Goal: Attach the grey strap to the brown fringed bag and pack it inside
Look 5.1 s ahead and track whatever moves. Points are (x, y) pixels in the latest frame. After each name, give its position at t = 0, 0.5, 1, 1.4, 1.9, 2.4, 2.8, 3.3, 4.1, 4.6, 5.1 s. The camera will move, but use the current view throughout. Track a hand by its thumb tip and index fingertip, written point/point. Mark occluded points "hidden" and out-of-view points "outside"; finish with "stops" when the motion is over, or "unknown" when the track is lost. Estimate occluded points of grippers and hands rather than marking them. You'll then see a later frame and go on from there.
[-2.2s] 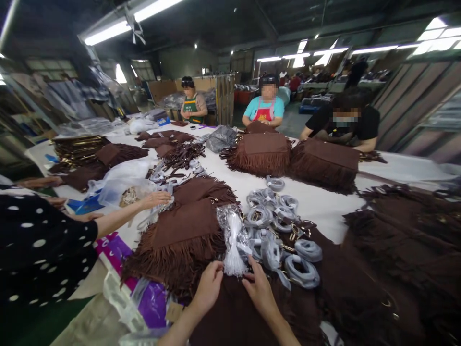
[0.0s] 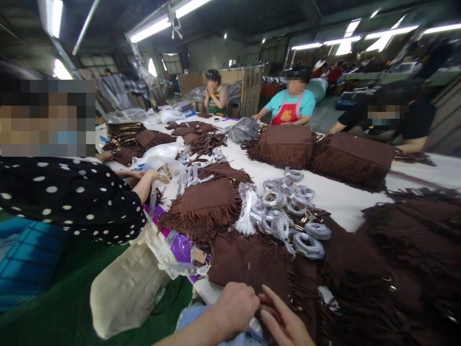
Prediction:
coiled grey strap with gold clasps: (281, 227) (281, 227) (281, 227) (294, 229) (300, 266) (251, 287) (256, 298) (260, 300) hidden hidden (284, 343)
brown fringed bag with gold zipper: (251, 264) (251, 264) (251, 264) (251, 264) (251, 264) (251, 264) (251, 264) (251, 264) (251, 264) (251, 264) (267, 262)
thin plastic tie: hidden (259, 282) hidden hidden hidden (283, 279) (279, 279) (274, 276) hidden hidden hidden
left hand: (255, 315)/(255, 312) (240, 273)/(249, 272) (214, 287)/(234, 272) (222, 282)/(230, 271) (272, 266)/(268, 246) (260, 254)/(244, 230) (265, 264)/(260, 245) (271, 278)/(279, 270) (280, 326)/(297, 343) (222, 283)/(232, 279) (235, 247)/(235, 253)
right hand: (266, 313)/(259, 291) (278, 299)/(273, 310) (276, 236)/(272, 241) (296, 232)/(291, 238) (336, 290)/(328, 297) (299, 300)/(292, 305) (294, 301)/(288, 312) (285, 293)/(281, 305) (287, 310)/(279, 310) unknown

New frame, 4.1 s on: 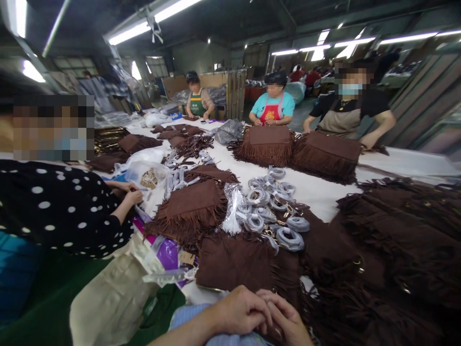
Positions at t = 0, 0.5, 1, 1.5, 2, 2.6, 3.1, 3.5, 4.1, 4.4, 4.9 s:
coiled grey strap with gold clasps: hidden hidden (265, 337) hidden hidden hidden hidden hidden (259, 322) (263, 318) (265, 316)
brown fringed bag with gold zipper: (236, 264) (236, 264) (248, 258) (256, 262) (256, 260) (255, 259) (255, 260) (254, 260) (254, 259) stops
left hand: (261, 321)/(276, 336) (209, 286)/(219, 281) (220, 248)/(220, 254) (225, 255)/(224, 261) (223, 268)/(234, 269) (228, 275)/(230, 275) (227, 280)/(234, 278) (229, 277)/(234, 277) (229, 275)/(234, 273) (230, 275)/(234, 274) (233, 278)/(236, 277)

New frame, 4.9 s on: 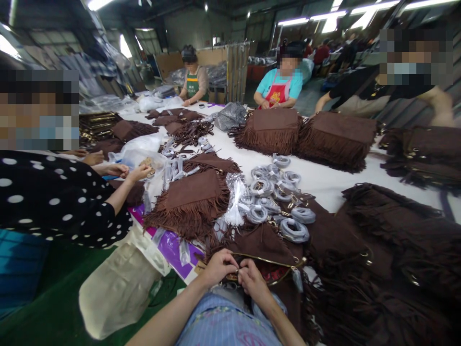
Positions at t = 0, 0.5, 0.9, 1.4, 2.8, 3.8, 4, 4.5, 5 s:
coiled grey strap with gold clasps: (269, 308) (267, 311) (265, 314) (263, 314) hidden hidden hidden hidden (263, 303)
left hand: (237, 271)/(239, 270) (238, 266)/(238, 267) (247, 274)/(245, 274) (245, 282)/(248, 283) (244, 280)/(250, 281) (242, 281)/(248, 280) (242, 282)/(248, 281) (242, 284)/(248, 283) (232, 285)/(240, 271)

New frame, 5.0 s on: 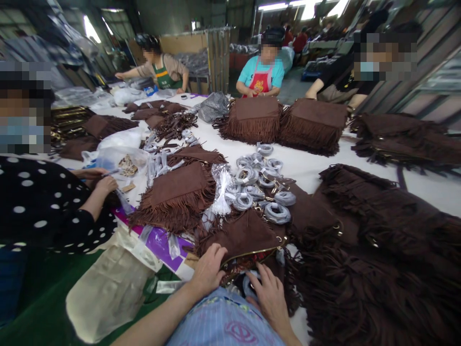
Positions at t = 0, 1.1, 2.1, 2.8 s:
coiled grey strap with gold clasps: (251, 284) hidden (217, 277) hidden
brown fringed bag with gold zipper: (242, 240) (237, 242) (231, 275) (224, 274)
left hand: (220, 271)/(227, 258) (213, 272)/(224, 271) (199, 247)/(206, 245) (230, 270)/(233, 261)

